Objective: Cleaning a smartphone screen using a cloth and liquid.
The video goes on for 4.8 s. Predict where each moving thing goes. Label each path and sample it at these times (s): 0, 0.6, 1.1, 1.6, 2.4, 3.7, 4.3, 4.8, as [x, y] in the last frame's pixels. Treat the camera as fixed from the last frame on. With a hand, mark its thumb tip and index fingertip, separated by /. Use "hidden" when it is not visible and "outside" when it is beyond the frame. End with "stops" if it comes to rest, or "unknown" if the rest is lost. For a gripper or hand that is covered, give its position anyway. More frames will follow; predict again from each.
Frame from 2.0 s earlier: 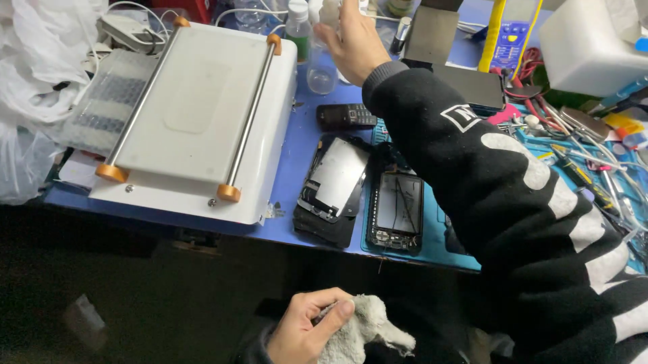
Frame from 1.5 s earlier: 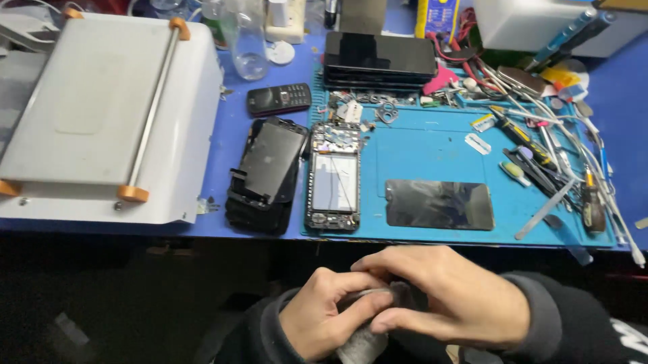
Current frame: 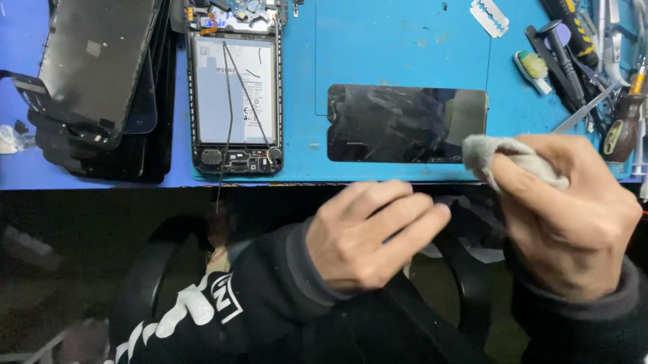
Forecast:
light grey cleaning cloth: [503, 160] [437, 140] [409, 141] [428, 161] [440, 144] [433, 155] [424, 149] [429, 152]
left hand: [416, 240]/[444, 216] [384, 207]/[410, 179] [383, 203]/[409, 180] [380, 201]/[410, 184] [377, 200]/[413, 183] [374, 198]/[406, 184] stops
right hand: [506, 172]/[495, 164] [457, 173]/[426, 143] [447, 157]/[417, 131] [471, 183]/[428, 153] [473, 175]/[431, 152] [455, 174]/[426, 154] [448, 172]/[422, 155] [451, 178]/[426, 154]

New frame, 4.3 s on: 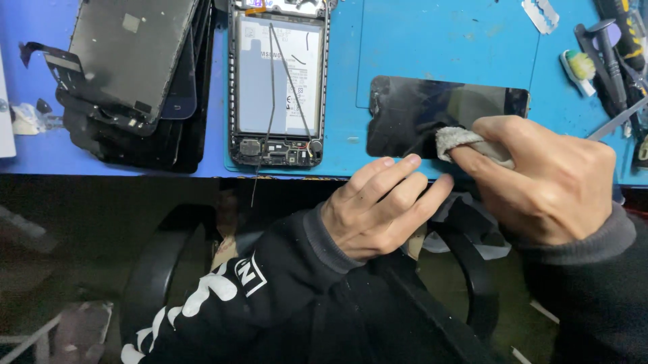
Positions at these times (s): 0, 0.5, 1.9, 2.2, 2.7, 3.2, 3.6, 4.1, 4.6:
light grey cleaning cloth: [465, 144] [470, 147] [460, 132] [442, 142] [464, 152] [482, 153] [548, 153] [481, 160] [478, 146]
left hand: [411, 192]/[450, 178] [411, 195]/[447, 181] [407, 198]/[445, 186] [421, 214]/[453, 185] [426, 208]/[444, 192] [432, 200]/[450, 185] [424, 192]/[441, 177] [423, 196]/[443, 181] [427, 194]/[450, 175]
right hand: [489, 168]/[463, 150] [491, 174]/[467, 149] [474, 152]/[452, 134] [472, 166]/[449, 139] [498, 190]/[472, 153] [508, 194]/[483, 158] [566, 180]/[544, 155] [516, 187]/[492, 166] [519, 179]/[492, 154]

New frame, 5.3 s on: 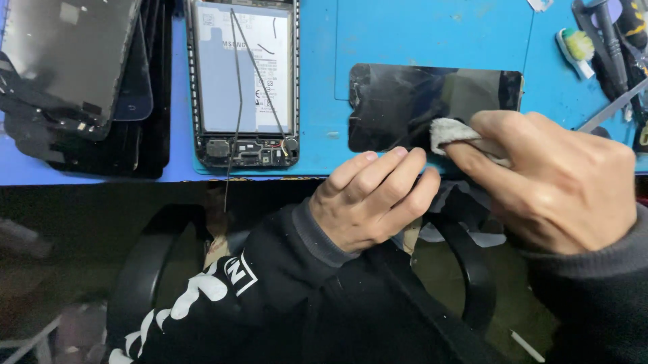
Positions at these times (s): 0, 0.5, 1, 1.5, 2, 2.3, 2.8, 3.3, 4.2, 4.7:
light grey cleaning cloth: [456, 135] [457, 137] [471, 141] [481, 143] [478, 122] [456, 136] [457, 136] [461, 137] [465, 144] [472, 147]
right hand: [503, 183]/[464, 146] [491, 179]/[462, 145] [500, 182]/[465, 145] [505, 181]/[469, 145] [513, 173]/[473, 137] [488, 169]/[456, 143] [498, 167]/[462, 136] [493, 176]/[457, 143] [495, 178]/[457, 145] [497, 182]/[459, 147]

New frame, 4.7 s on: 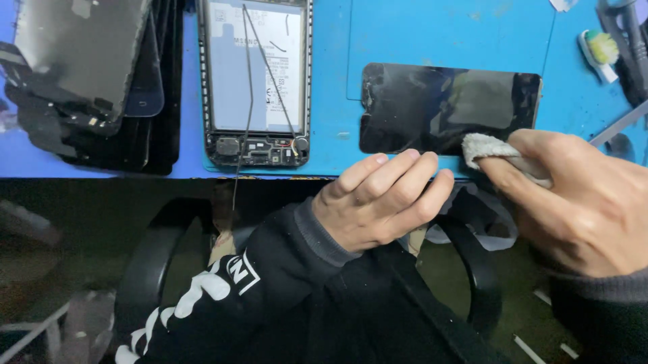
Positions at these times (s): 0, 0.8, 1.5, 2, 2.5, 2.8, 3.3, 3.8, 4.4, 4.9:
light grey cleaning cloth: [492, 151] [469, 158] [477, 161] [484, 166] [510, 160] [496, 163] [505, 161] [516, 156] [558, 165] [546, 167]
left hand: [413, 179]/[441, 172] [413, 182]/[442, 175] [415, 187]/[440, 180] [416, 188]/[442, 181] [413, 188]/[448, 181] [420, 182]/[449, 179] [420, 184]/[450, 180] [425, 182]/[450, 177] [461, 205]/[490, 197] [470, 200]/[491, 181]
right hand: [516, 187]/[479, 150] [517, 204]/[478, 166] [515, 210]/[471, 162] [520, 216]/[476, 170] [544, 212]/[496, 168] [536, 206]/[502, 168] [551, 209]/[516, 168] [543, 201]/[516, 165] [574, 211]/[550, 167] [560, 198]/[535, 154]

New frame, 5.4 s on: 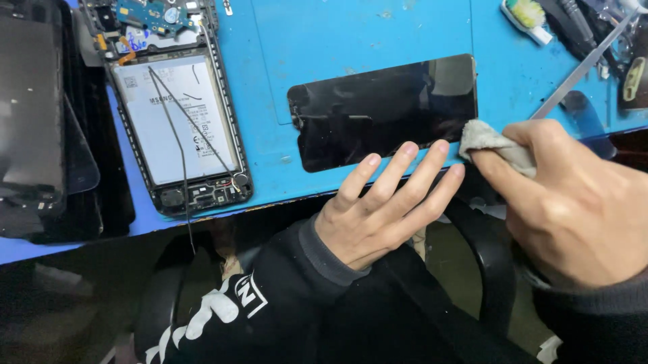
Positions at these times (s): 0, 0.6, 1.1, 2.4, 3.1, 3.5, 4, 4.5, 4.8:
light grey cleaning cloth: [491, 144] [488, 108] [481, 93] [479, 90] [485, 66] [472, 87] [480, 66] [452, 75] [491, 67]
right hand: [518, 179]/[477, 138] [515, 158]/[479, 121] [502, 139]/[473, 103] [501, 105]/[469, 86] [507, 93]/[464, 70] [489, 121]/[457, 90] [502, 109]/[459, 75] [498, 114]/[451, 76] [476, 99]/[466, 70]

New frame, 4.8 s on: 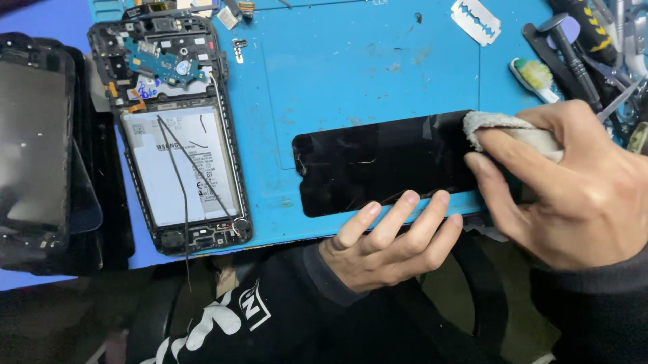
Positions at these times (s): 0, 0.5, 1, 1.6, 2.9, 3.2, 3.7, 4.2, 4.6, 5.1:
light grey cleaning cloth: [499, 128] [497, 121] [487, 116] [493, 128] [500, 124] [482, 118] [485, 113] [498, 121] [497, 120] [494, 139]
right hand: [483, 155]/[474, 129] [510, 149]/[485, 125] [504, 152]/[473, 121] [496, 144]/[473, 126] [502, 147]/[473, 123] [498, 147]/[471, 121] [492, 137]/[470, 115] [499, 149]/[474, 120] [505, 147]/[478, 122] [498, 161]/[478, 136]

